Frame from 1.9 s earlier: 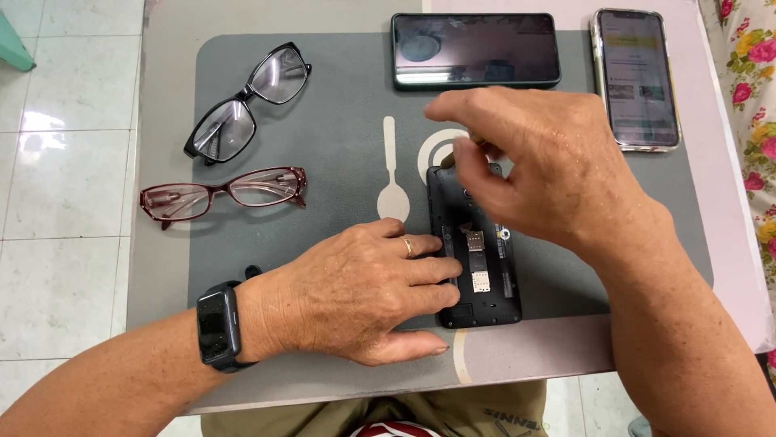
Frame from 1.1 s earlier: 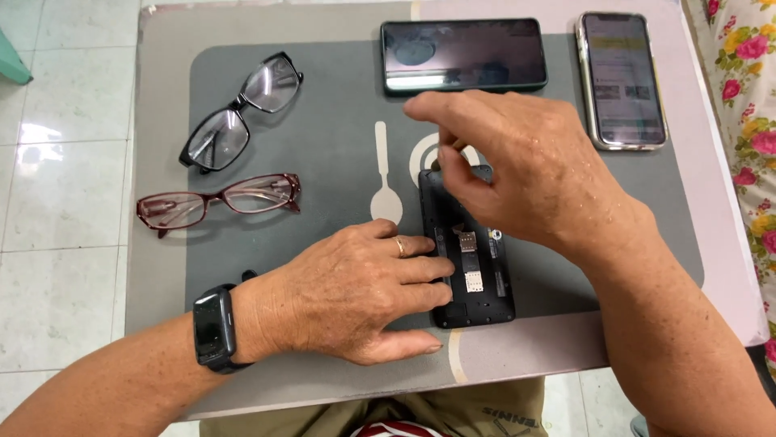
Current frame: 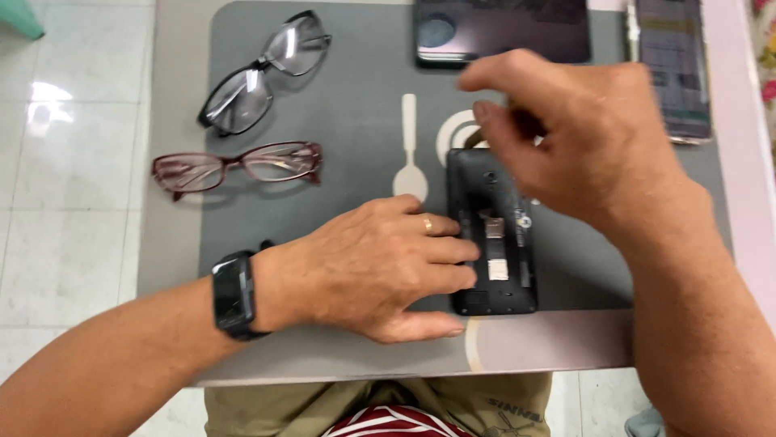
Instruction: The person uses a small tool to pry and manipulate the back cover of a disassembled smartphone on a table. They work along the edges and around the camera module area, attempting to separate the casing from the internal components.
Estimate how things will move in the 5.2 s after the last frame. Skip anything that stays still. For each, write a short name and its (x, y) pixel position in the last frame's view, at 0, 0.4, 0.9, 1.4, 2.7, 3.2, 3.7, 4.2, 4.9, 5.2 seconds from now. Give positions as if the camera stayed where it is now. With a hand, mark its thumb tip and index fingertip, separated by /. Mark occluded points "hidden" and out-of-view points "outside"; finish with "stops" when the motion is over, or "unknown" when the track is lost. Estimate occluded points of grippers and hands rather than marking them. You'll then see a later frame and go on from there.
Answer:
small brass-colored screwdriver: (524, 124) (482, 133) (492, 125) (485, 131) (504, 125) (478, 140) (499, 128) (476, 140) (477, 138) (497, 110)
right hand: (491, 102)/(472, 91) (501, 106)/(468, 90) (511, 102)/(479, 92) (497, 100)/(475, 90) (484, 114)/(467, 93) (506, 110)/(465, 98) (497, 112)/(464, 95) (497, 106)/(470, 93) (508, 111)/(464, 83) (523, 86)/(490, 55)

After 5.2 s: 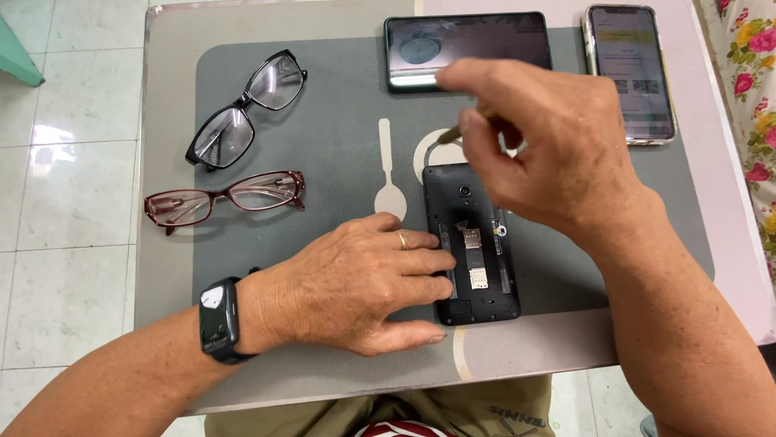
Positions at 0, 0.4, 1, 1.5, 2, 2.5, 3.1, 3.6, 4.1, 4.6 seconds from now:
small brass-colored screwdriver: (458, 131) (469, 97) (474, 88) (553, 30) (566, 31) (594, 30) (637, 29) (529, 145) (507, 152) (496, 153)
tiny dark screw: hidden (424, 124) hidden hidden hidden (427, 106) stops
left hand: (443, 330)/(434, 295) (399, 153)/(403, 127) (421, 112)/(417, 89) (430, 105)/(422, 104) (407, 76)/(403, 118) (411, 141)/(422, 136) (414, 202)/(418, 196) (415, 195)/(427, 181) (418, 207)/(429, 191) (418, 213)/(432, 194)
right hand: (480, 108)/(445, 83) (497, 77)/(477, 41) (498, 68)/(485, 33) outside/(601, 41) outside (510, 351)/(553, 357) outside (564, 98)/(526, 101) (547, 110)/(504, 116) (522, 107)/(483, 98)

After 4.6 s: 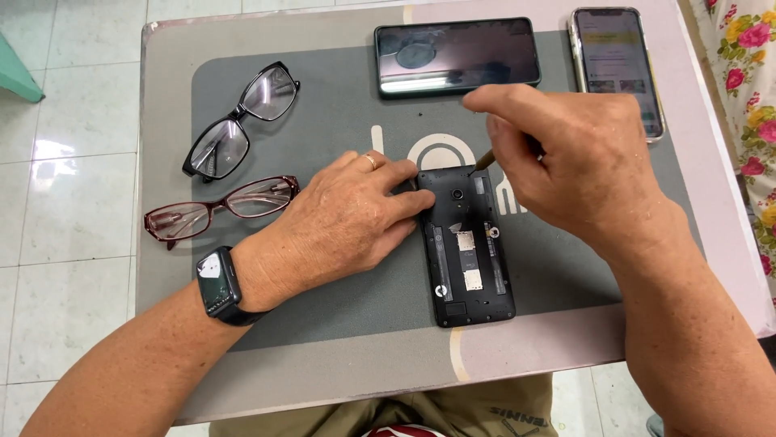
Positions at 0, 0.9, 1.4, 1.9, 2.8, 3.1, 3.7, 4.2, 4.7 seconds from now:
small brass-colored screwdriver: (490, 158) (508, 141) (487, 162) (497, 149) (511, 154) (512, 149) (511, 155) hidden hidden
right hand: (513, 113)/(475, 105) (478, 129)/(483, 106) (508, 125)/(474, 103) (477, 121)/(477, 134) (501, 120)/(466, 120) (498, 121)/(475, 123) (508, 139)/(460, 124) (494, 139)/(460, 123) (506, 137)/(473, 119)

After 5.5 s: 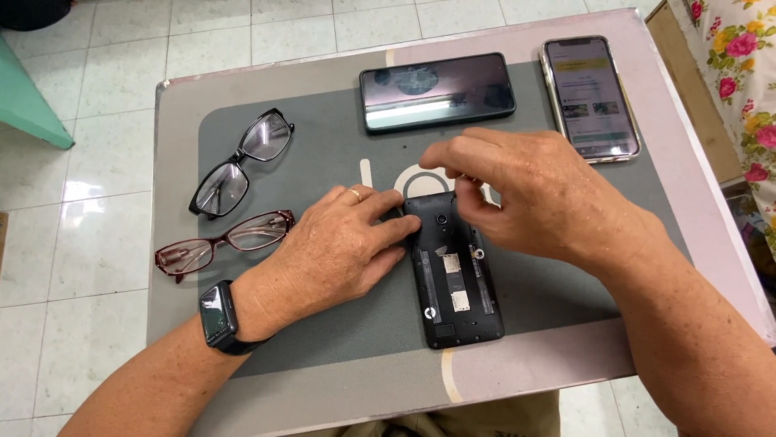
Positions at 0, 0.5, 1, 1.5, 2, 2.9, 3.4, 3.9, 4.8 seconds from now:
right hand: (476, 178)/(432, 167) (464, 164)/(436, 154) (462, 158)/(455, 154) (478, 170)/(441, 158) (473, 152)/(446, 157) (461, 167)/(427, 153) (447, 168)/(433, 153) (454, 164)/(446, 147) (476, 174)/(420, 158)

